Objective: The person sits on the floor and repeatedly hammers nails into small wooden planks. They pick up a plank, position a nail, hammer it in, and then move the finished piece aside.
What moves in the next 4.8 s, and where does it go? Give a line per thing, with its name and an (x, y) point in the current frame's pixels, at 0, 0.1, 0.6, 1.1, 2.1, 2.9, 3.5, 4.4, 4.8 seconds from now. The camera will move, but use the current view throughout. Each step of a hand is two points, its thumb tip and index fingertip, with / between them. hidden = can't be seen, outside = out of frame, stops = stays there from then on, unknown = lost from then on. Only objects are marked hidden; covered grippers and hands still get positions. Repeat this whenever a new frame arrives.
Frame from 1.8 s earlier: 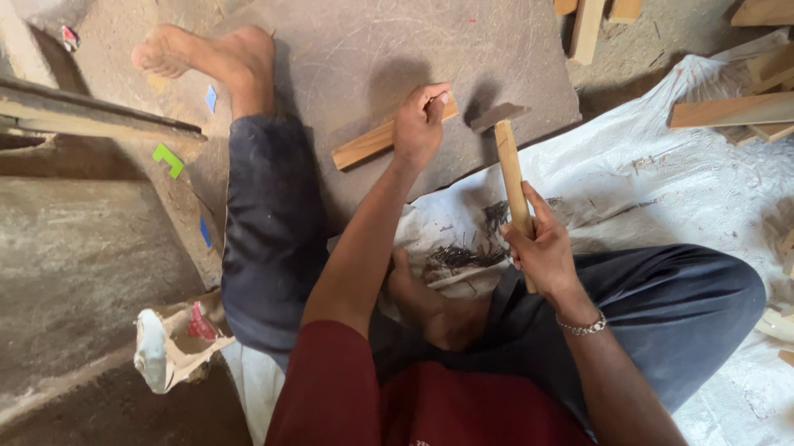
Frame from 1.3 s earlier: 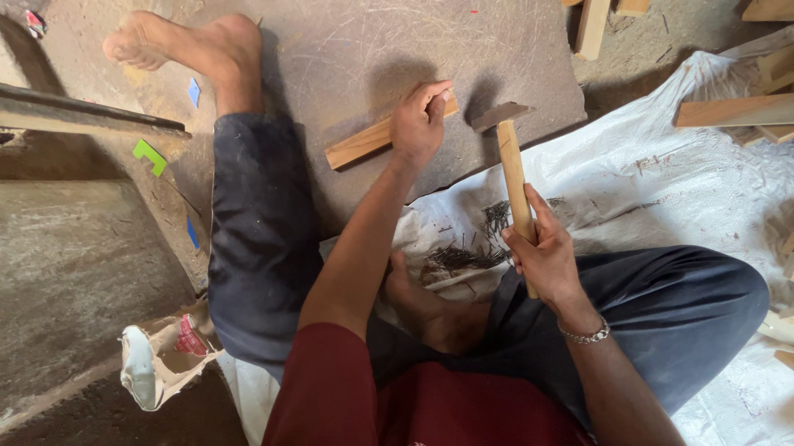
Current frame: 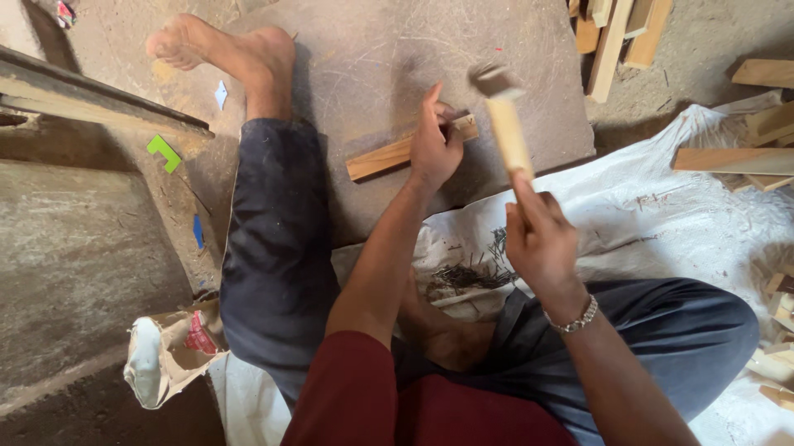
wooden-handled hammer: (510, 140) (506, 154) (539, 188) (534, 194) (527, 170) (518, 192) (506, 178) (519, 203) (520, 202)
short wooden plank: (408, 149) (405, 149) (408, 148) (427, 125) (407, 158) (407, 158) (407, 158) (396, 152) (397, 152)
left hand: (454, 128)/(438, 80) (452, 129)/(434, 85) (463, 129)/(457, 109) (375, 120)/(356, 109) (476, 285)/(484, 276) (482, 266)/(484, 263) (481, 261)/(481, 243) (450, 126)/(451, 117) (450, 128)/(451, 118)
right hand: (508, 201)/(521, 163) (512, 225)/(517, 179) (521, 243)/(549, 205) (516, 245)/(544, 204) (510, 223)/(542, 182) (510, 247)/(538, 206) (497, 231)/(521, 190) (508, 255)/(534, 213) (508, 255)/(536, 213)

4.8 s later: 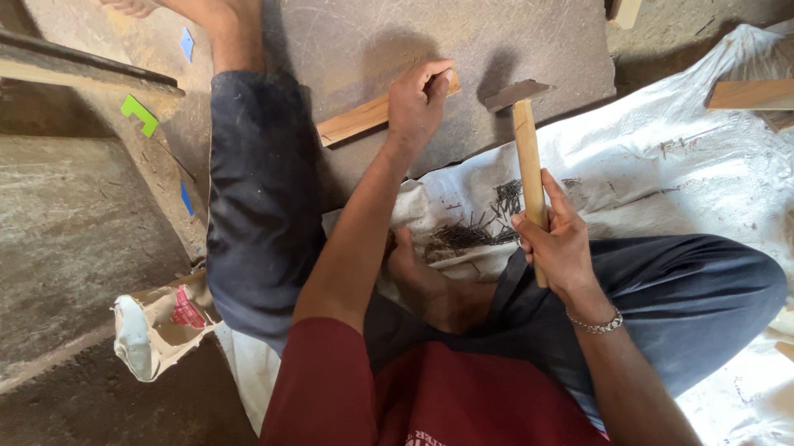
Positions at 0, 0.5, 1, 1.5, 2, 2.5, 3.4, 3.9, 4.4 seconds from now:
wooden-handled hammer: (528, 161) (515, 156) (482, 117) (485, 117) (475, 103) (502, 104) (492, 136) (558, 159) (554, 185)
short wooden plank: (383, 111) (376, 115) (363, 113) (363, 116) (364, 117) (366, 121) (369, 117) (439, 88) outside
left hand: (449, 75)/(450, 63) (451, 81)/(449, 66) (446, 82)/(416, 33) (446, 82)/(414, 31) (426, 87)/(403, 32) (419, 81)/(402, 39) (415, 77)/(404, 47) (400, 108)/(395, 81) outside
right hand: (514, 220)/(547, 172) (507, 210)/(534, 161) (490, 188)/(498, 133) (489, 185)/(498, 129) (489, 183)/(494, 133) (500, 189)/(524, 139) (491, 205)/(507, 152) (540, 206)/(561, 161) (537, 203)/(555, 154)

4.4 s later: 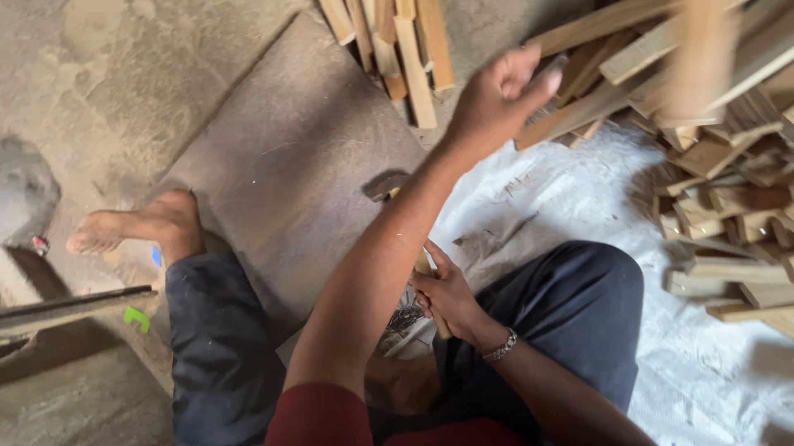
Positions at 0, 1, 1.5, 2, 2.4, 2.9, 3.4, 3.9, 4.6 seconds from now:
wooden-handled hammer: (422, 260) (412, 245) (400, 253) (398, 246) (392, 252) (376, 250) (396, 255) (396, 252) (349, 227)
short wooden plank: hidden (339, 198) (283, 262) (283, 262) (283, 262) (283, 262) (285, 254) stops
left hand: (548, 92)/(530, 62) (318, 236)/(308, 226) (369, 314)/(368, 297) (413, 346)/(412, 338) (403, 312)/(397, 308) (337, 258)/(338, 254) (328, 201)/(327, 195) (329, 203)/(325, 198) (335, 209)/(302, 185)
right hand: (410, 280)/(417, 237) (410, 287)/(421, 241) (402, 299)/(411, 255) (412, 292)/(417, 250) (404, 304)/(408, 262) (397, 302)/(394, 258) (402, 305)/(413, 258) (401, 303)/(414, 257) (373, 272)/(366, 235)

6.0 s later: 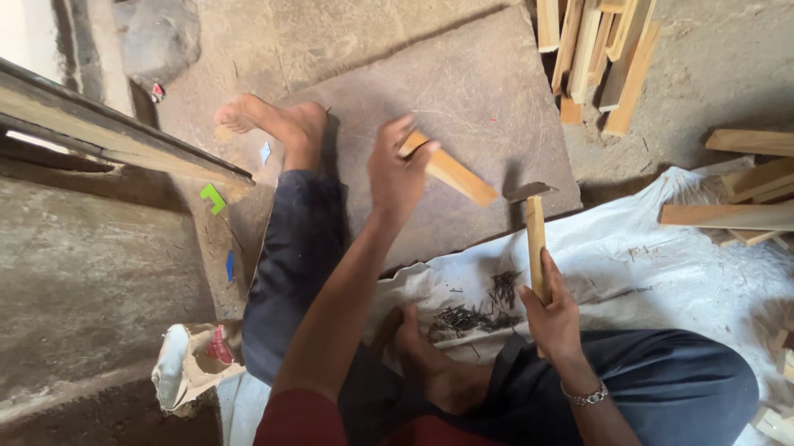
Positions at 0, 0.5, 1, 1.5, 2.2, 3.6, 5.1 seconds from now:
wooden-handled hammer: (537, 245) (528, 240) (509, 227) (505, 236) (524, 254) (496, 186) (528, 244)
short wooden plank: (448, 167) (420, 201) (420, 201) (420, 201) (412, 202) (402, 198) (442, 181)
left hand: (432, 150)/(408, 128) (460, 279)/(455, 262) (475, 332)/(487, 322) (480, 304)/(480, 299) (462, 178)/(463, 173) (463, 184)/(438, 148) (425, 199)/(428, 185)
right hand: (522, 288)/(548, 251) (517, 292)/(538, 258) (500, 276)/(517, 234) (498, 280)/(517, 234) (516, 294)/(535, 259) (493, 247)/(509, 211) (515, 286)/(535, 251)

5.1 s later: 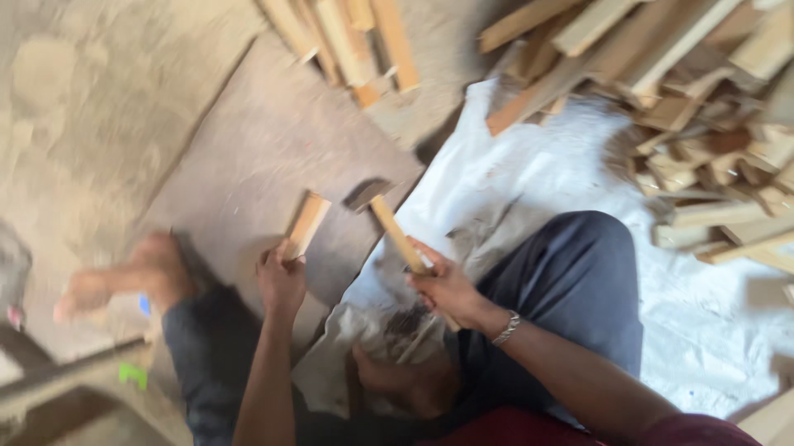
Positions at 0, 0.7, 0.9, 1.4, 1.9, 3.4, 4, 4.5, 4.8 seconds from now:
wooden-handled hammer: (397, 238) (406, 249) (406, 256) (398, 254) (396, 243) (389, 239) (390, 234) (403, 234) (403, 233)
short wooden plank: (395, 37) (395, 37) (395, 37) (396, 47) (344, 185) (296, 248) stops
left hand: (300, 255)/(295, 242) (459, 118)/(442, 113) (418, 93)/(390, 92) (408, 85)/(426, 101) (318, 241)/(328, 241) (405, 310)/(407, 300) (365, 266)/(366, 255) (323, 206)/(317, 197) (325, 203)/(321, 196)
right hand: (408, 281)/(409, 238) (404, 275)/(402, 239) (400, 271)/(399, 234) (394, 274)/(392, 236) (404, 279)/(404, 236) (405, 285)/(401, 237) (406, 281)/(401, 233) (411, 277)/(413, 231) (411, 277)/(415, 230)

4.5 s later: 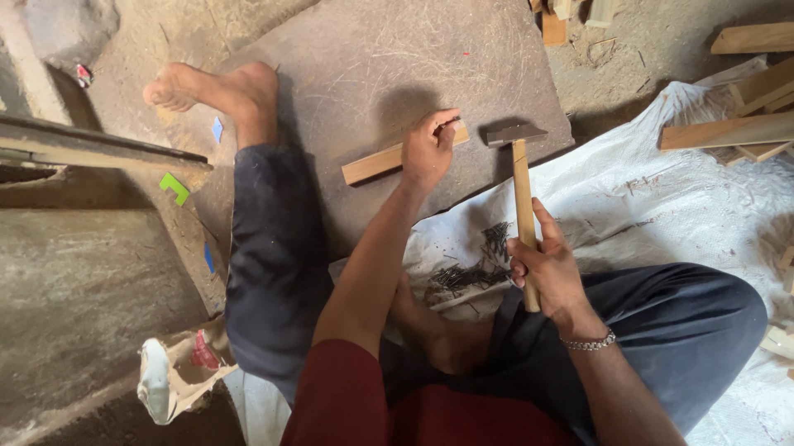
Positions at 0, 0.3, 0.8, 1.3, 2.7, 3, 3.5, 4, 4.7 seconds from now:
wooden-handled hammer: (524, 198) (524, 197) (523, 193) (488, 152) (514, 181) (523, 195) (524, 195) (518, 203) (501, 174)
short wooden plank: (398, 155) (401, 155) (402, 153) (399, 154) (396, 156) (402, 157) (418, 148) (415, 156) (411, 148)
left hand: (455, 124)/(456, 111) (459, 123)/(460, 113) (462, 128)/(464, 116) (458, 131)/(438, 89) (450, 136)/(436, 96) (456, 140)/(448, 106) (372, 171)/(347, 162) (417, 171)/(410, 147) (476, 301)/(489, 286)
right hand: (511, 244)/(532, 200) (510, 243)/(535, 201) (506, 244)/(536, 200) (489, 217)/(500, 170) (511, 244)/(527, 200) (510, 242)/(533, 201) (510, 244)/(536, 204) (504, 247)/(530, 206) (491, 233)/(514, 190)

